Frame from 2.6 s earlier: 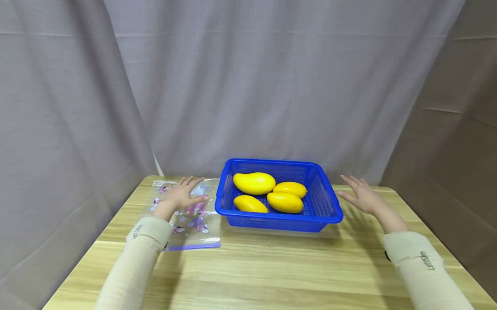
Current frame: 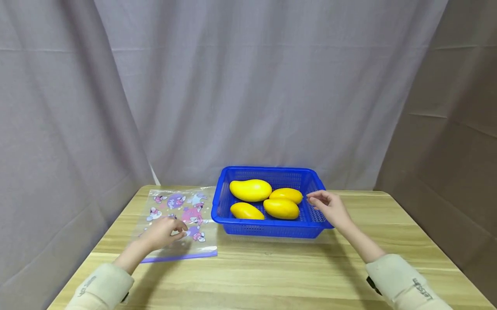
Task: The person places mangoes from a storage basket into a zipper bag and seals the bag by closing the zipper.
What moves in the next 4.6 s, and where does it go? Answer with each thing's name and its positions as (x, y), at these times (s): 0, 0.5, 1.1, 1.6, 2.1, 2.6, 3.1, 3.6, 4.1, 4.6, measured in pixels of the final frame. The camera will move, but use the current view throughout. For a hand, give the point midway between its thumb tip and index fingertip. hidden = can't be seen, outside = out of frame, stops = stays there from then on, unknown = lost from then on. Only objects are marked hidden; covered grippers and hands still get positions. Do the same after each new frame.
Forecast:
left hand: (196, 231) (189, 241) (185, 249) (188, 249) (190, 249) (185, 249) (184, 237) (189, 236) (188, 235) (172, 233)
right hand: (317, 197) (289, 208) (257, 230) (235, 242) (224, 252) (216, 255) (215, 252) (204, 244) (210, 234) (206, 218)

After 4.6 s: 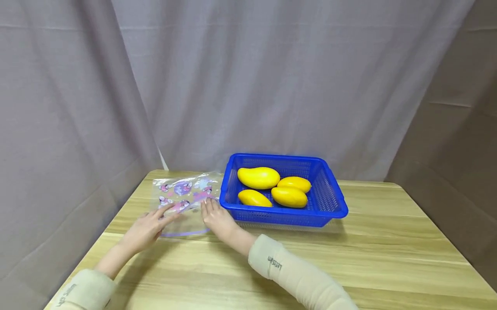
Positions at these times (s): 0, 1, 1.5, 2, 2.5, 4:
left hand: (181, 219) (169, 211) (173, 211) (173, 208) (174, 206) (174, 216)
right hand: (214, 205) (216, 207) (217, 209) (216, 212) (216, 220) (249, 219)

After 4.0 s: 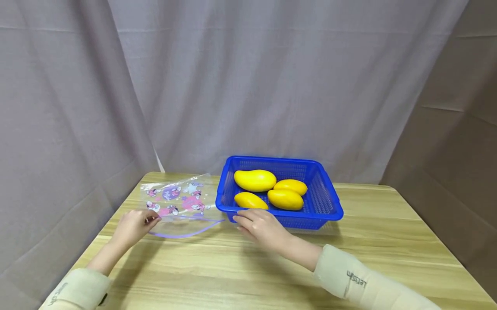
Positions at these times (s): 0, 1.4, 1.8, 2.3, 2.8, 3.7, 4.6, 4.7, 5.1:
left hand: (169, 218) (158, 215) (162, 217) (165, 215) (165, 216) (169, 223) stops
right hand: (245, 222) (295, 194) (301, 188) (300, 187) (299, 193) (300, 194) stops

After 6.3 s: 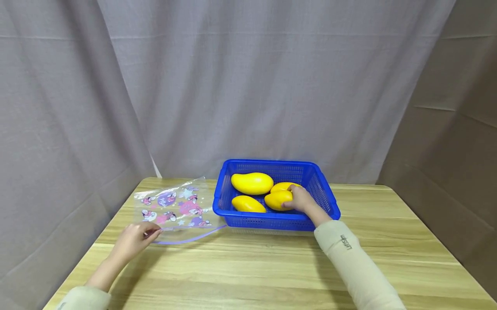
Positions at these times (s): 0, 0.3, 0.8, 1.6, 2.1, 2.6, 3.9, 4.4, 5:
yellow mango: (281, 201) (280, 199) (280, 198) (278, 198) (280, 197) (279, 196) (272, 192) (264, 194) (245, 204)
right hand: (293, 197) (293, 194) (289, 191) (285, 191) (287, 190) (287, 190) (282, 188) (276, 190) (256, 201)

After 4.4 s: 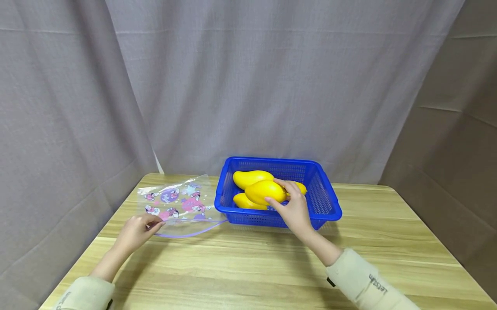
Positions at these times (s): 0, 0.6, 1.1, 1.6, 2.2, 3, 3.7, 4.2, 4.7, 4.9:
yellow mango: (266, 192) (247, 201) (233, 210) (221, 217) (208, 227) (205, 232) (202, 236) (198, 237) stops
right hand: (278, 189) (258, 199) (243, 207) (230, 215) (215, 225) (211, 231) (208, 238) (205, 244) stops

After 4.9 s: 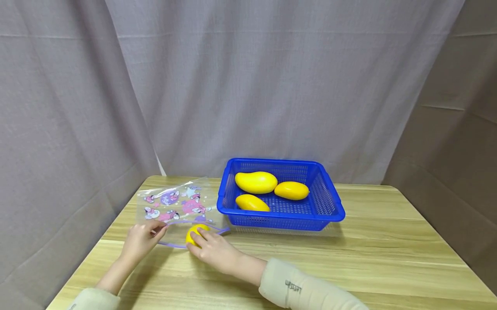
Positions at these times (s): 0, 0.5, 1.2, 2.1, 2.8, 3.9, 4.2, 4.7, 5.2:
yellow mango: (199, 236) (199, 233) (199, 227) (199, 221) (200, 211) stops
left hand: (175, 227) (176, 225) (176, 223) (175, 223) (176, 219) stops
right hand: (204, 244) (201, 242) (201, 240) (202, 236) (202, 226) (206, 232) (210, 234) (213, 231) (226, 220)

